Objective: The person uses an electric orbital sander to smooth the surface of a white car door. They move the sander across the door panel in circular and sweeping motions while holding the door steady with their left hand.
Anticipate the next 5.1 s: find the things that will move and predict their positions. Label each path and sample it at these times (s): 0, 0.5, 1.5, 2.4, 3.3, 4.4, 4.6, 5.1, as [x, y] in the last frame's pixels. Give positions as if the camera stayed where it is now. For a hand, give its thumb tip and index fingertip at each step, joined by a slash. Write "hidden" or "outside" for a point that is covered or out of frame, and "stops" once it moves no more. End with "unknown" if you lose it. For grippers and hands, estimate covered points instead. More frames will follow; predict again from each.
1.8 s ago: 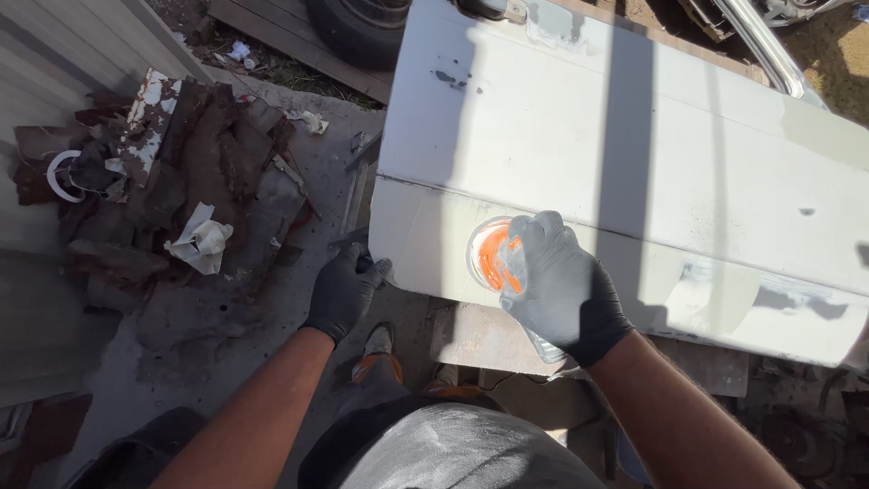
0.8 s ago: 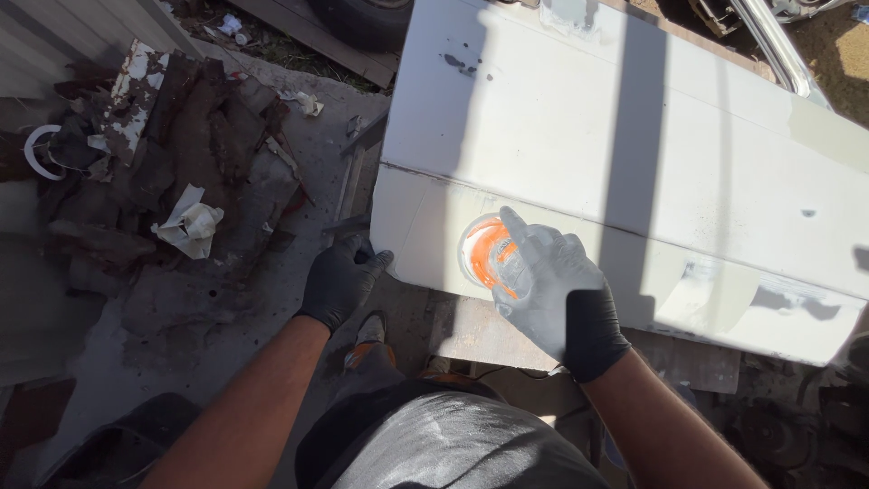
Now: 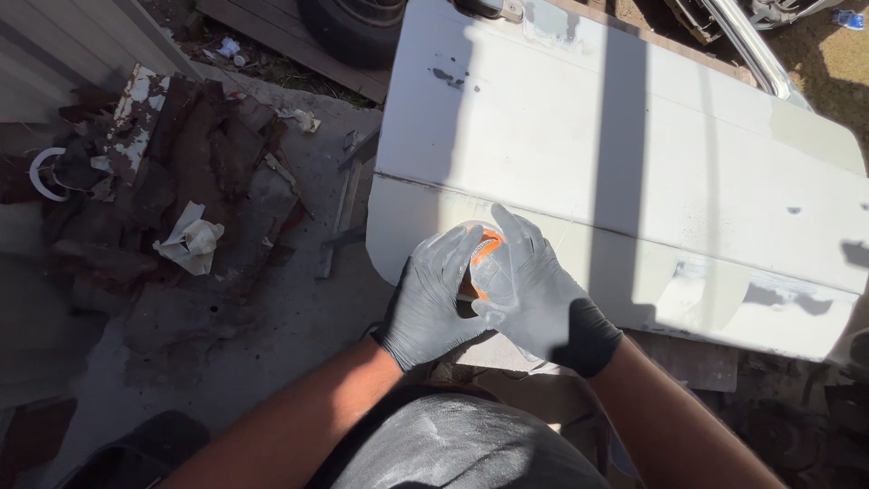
orange and grey orbital sander: [492, 272] [498, 285] [500, 286] [505, 285] [486, 302] [507, 272] [488, 291] [529, 274]
left hand: [504, 303]/[489, 227] [523, 305]/[507, 262] [520, 310]/[499, 269] [395, 216]/[384, 182] [477, 321]/[495, 253] [460, 225]/[490, 178] [448, 153]/[427, 62] [464, 141]/[421, 66]
right hand: [483, 303]/[498, 202] [508, 328]/[518, 280] [509, 328]/[524, 254] [493, 319]/[515, 251] [488, 342]/[487, 276] [489, 306]/[525, 255] [479, 336]/[507, 279] [519, 307]/[551, 267]

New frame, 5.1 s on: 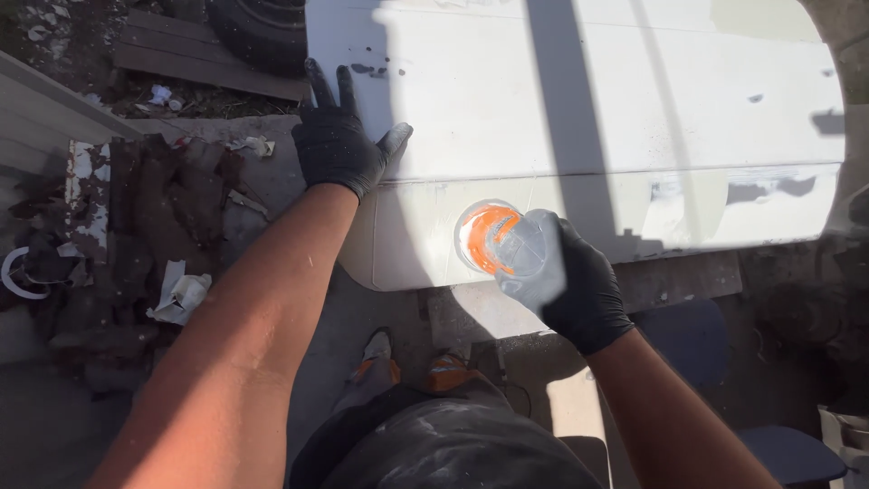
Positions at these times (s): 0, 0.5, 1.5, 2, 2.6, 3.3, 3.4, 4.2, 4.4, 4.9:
orange and grey orbital sander: [505, 243] [472, 271] [472, 269] [500, 241] [514, 232] [481, 247] [443, 276] [464, 246] [464, 225] [495, 241]
right hand: [503, 279]/[524, 230] [463, 309]/[487, 251] [468, 296]/[473, 249] [498, 274]/[520, 215] [513, 261]/[530, 206] [482, 277]/[493, 215] [456, 308]/[453, 257] [459, 287]/[468, 230] [482, 260]/[465, 190] [499, 280]/[509, 205]

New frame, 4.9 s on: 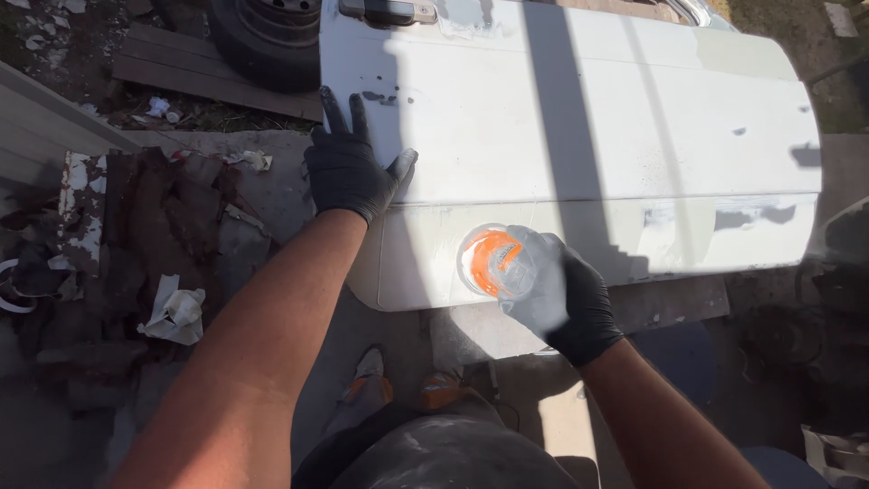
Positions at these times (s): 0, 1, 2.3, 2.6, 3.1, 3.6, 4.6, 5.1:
orange and grey orbital sander: [501, 265] [454, 285] [485, 246] [481, 251] [489, 253] [515, 267] [475, 290] [452, 293]
right hand: [504, 304]/[514, 230] [471, 297]/[456, 246] [505, 288]/[495, 225] [497, 291]/[486, 225] [502, 291]/[495, 229] [511, 300]/[534, 255] [486, 343]/[479, 284] [471, 333]/[465, 292]

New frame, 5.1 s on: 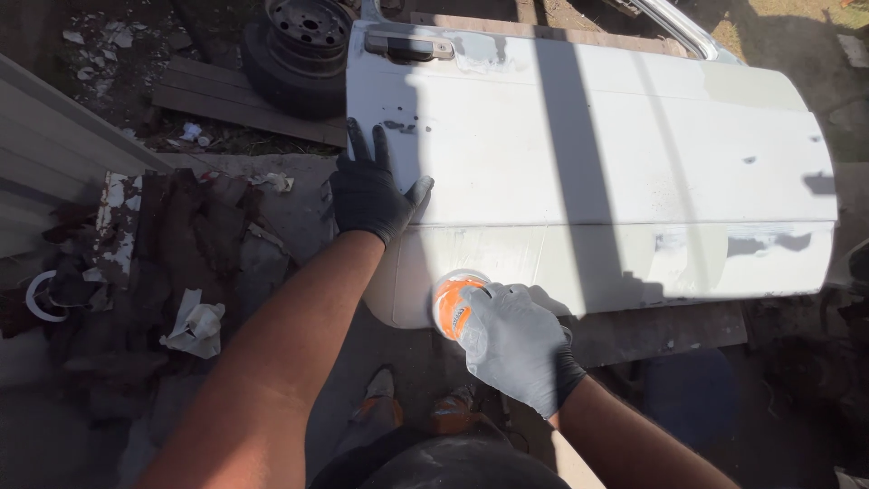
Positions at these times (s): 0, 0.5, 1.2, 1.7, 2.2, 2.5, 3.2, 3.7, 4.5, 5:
orange and grey orbital sander: [464, 310] [414, 311] [418, 327] [411, 324] [421, 304] [429, 295] [412, 316] [408, 307] [431, 305] [418, 314]
left hand: [427, 180]/[378, 126] [427, 181]/[388, 123] [424, 195]/[407, 136] [424, 192]/[412, 135] [423, 191]/[414, 135] [425, 193]/[410, 135] [425, 194]/[409, 135] [424, 192]/[410, 136] [413, 328]/[431, 265] [403, 341]/[423, 267]
right hand: [482, 349]/[476, 309] [438, 353]/[414, 310] [446, 363]/[416, 328] [432, 353]/[428, 325] [427, 354]/[423, 277] [443, 338]/[444, 254] [434, 358]/[423, 271] [438, 344]/[413, 279] [449, 313]/[437, 270] [456, 304]/[397, 274]

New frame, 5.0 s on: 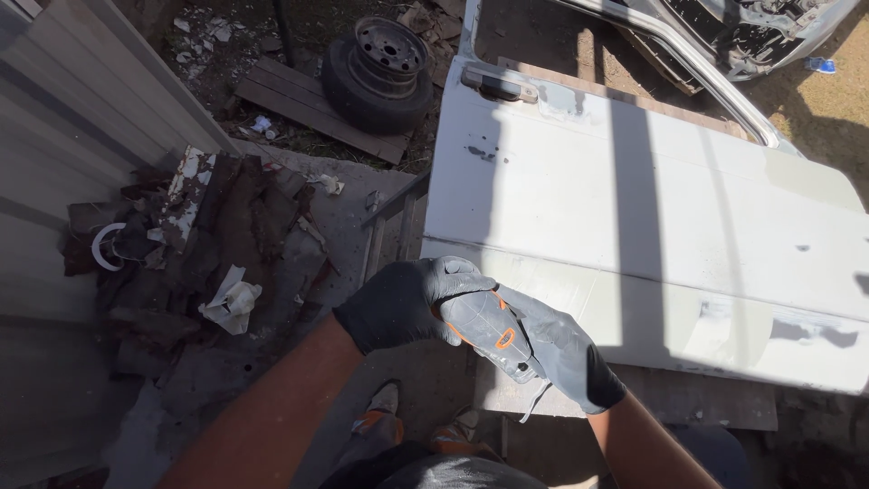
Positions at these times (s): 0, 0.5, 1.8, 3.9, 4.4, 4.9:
orange and grey orbital sander: [485, 323] [486, 288] [449, 320] [469, 292] [477, 302] [477, 304]
left hand: [462, 347]/[489, 283] [422, 305]/[405, 226] [350, 328]/[344, 317] unknown
right hand: [536, 318]/[471, 283] [479, 317]/[504, 257] [460, 361]/[460, 322] [460, 337]/[490, 294] [470, 336]/[495, 316] [479, 333]/[511, 303]

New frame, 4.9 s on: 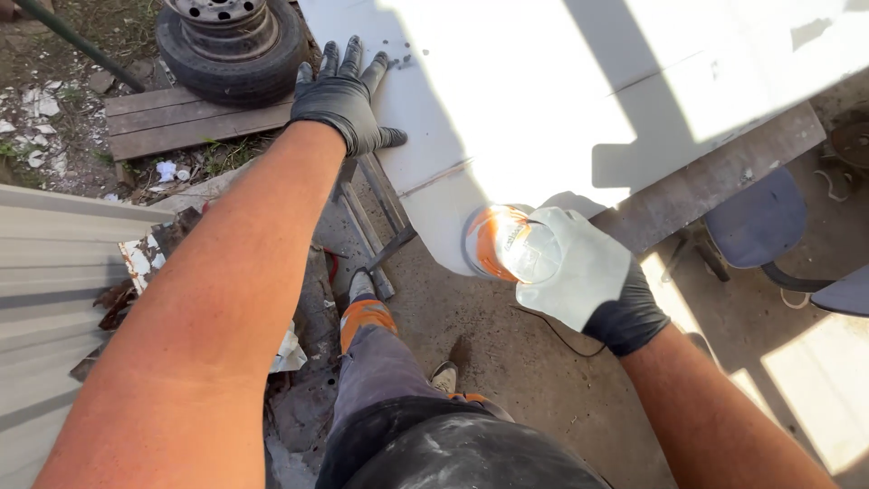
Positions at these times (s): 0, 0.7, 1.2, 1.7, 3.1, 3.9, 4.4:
orange and grey orbital sander: [513, 246] [506, 194] [456, 206] [434, 234] [489, 197] [478, 252] [523, 240]
left hand: [404, 142]/[383, 52] [434, 58]/outside [434, 53]/outside [434, 51]/outside [437, 55]/outside [425, 50]/outside [426, 106]/[401, 36]
right hand: [535, 275]/[546, 220] [490, 233]/[536, 177] [458, 242]/[477, 198] [447, 264]/[465, 218] [485, 230]/[508, 195] [497, 268]/[509, 241] [519, 256]/[529, 247]

